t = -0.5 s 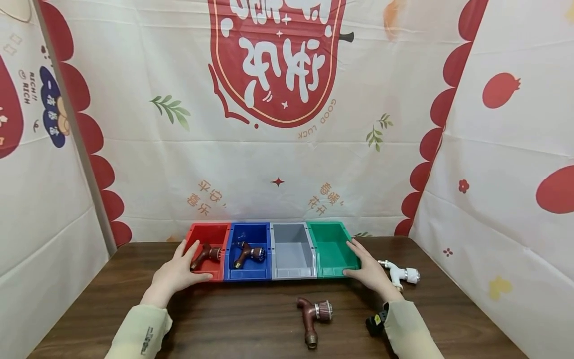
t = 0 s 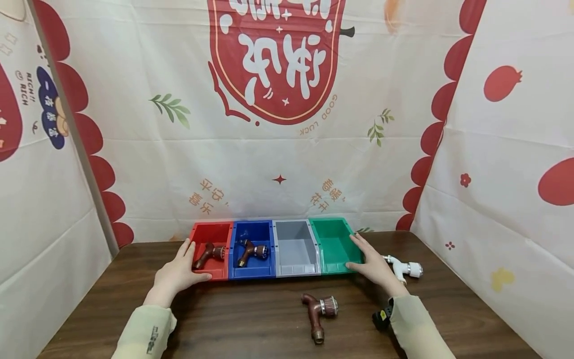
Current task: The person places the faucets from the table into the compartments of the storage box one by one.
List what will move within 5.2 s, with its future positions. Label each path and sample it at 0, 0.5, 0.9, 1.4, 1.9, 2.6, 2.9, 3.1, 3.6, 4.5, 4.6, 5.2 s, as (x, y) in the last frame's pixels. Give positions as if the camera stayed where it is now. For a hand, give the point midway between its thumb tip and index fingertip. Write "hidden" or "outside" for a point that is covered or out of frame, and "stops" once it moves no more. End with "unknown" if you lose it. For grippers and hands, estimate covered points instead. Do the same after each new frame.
right hand: (358, 249) (349, 248) (334, 265) (323, 299) (318, 321) (317, 330) stops

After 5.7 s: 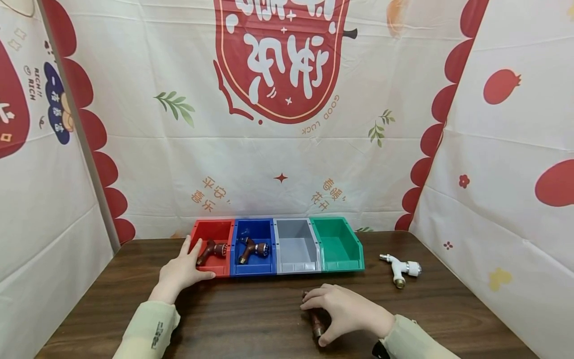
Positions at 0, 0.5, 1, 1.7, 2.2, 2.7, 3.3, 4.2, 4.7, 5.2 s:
brown faucet: (317, 314) (317, 313) (318, 311) (317, 308) (318, 303) (318, 299) (317, 296) (315, 291) (313, 289) (312, 287)
right hand: (319, 326) (320, 327) (321, 325) (322, 322) (324, 315) (324, 311) (321, 308) (320, 302) (317, 301) (316, 298)

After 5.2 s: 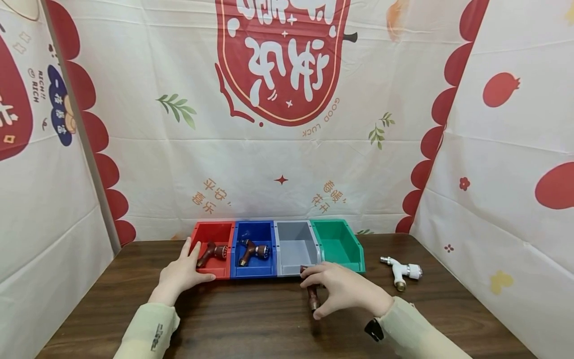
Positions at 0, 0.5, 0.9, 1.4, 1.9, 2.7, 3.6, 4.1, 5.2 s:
brown faucet: (312, 289) (311, 287) (309, 285) (309, 283) (308, 281) (304, 277) (303, 272) (302, 268) (300, 263)
right hand: (316, 301) (314, 298) (313, 297) (312, 295) (311, 291) (308, 287) (306, 281) (306, 277) (304, 272)

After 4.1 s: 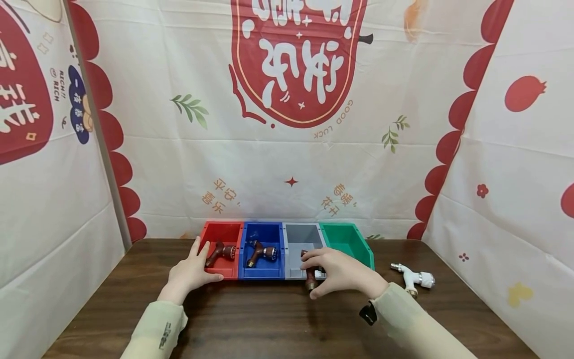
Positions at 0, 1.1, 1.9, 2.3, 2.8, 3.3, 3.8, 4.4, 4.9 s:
brown faucet: (311, 272) (309, 267) (306, 262) (304, 260) (304, 256) stops
right hand: (314, 282) (312, 276) (308, 271) (306, 268) (307, 264) stops

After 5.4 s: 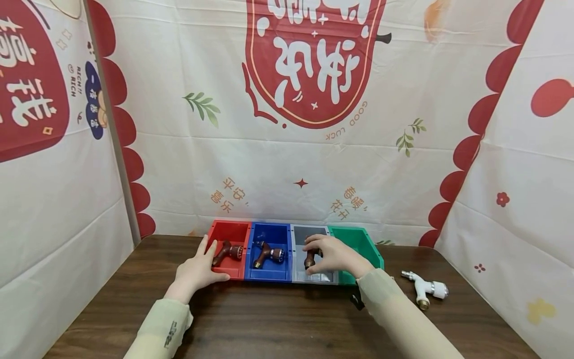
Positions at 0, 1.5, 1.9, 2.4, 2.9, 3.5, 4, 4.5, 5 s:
right hand: (313, 261) (313, 255) (312, 255) (311, 254) stops

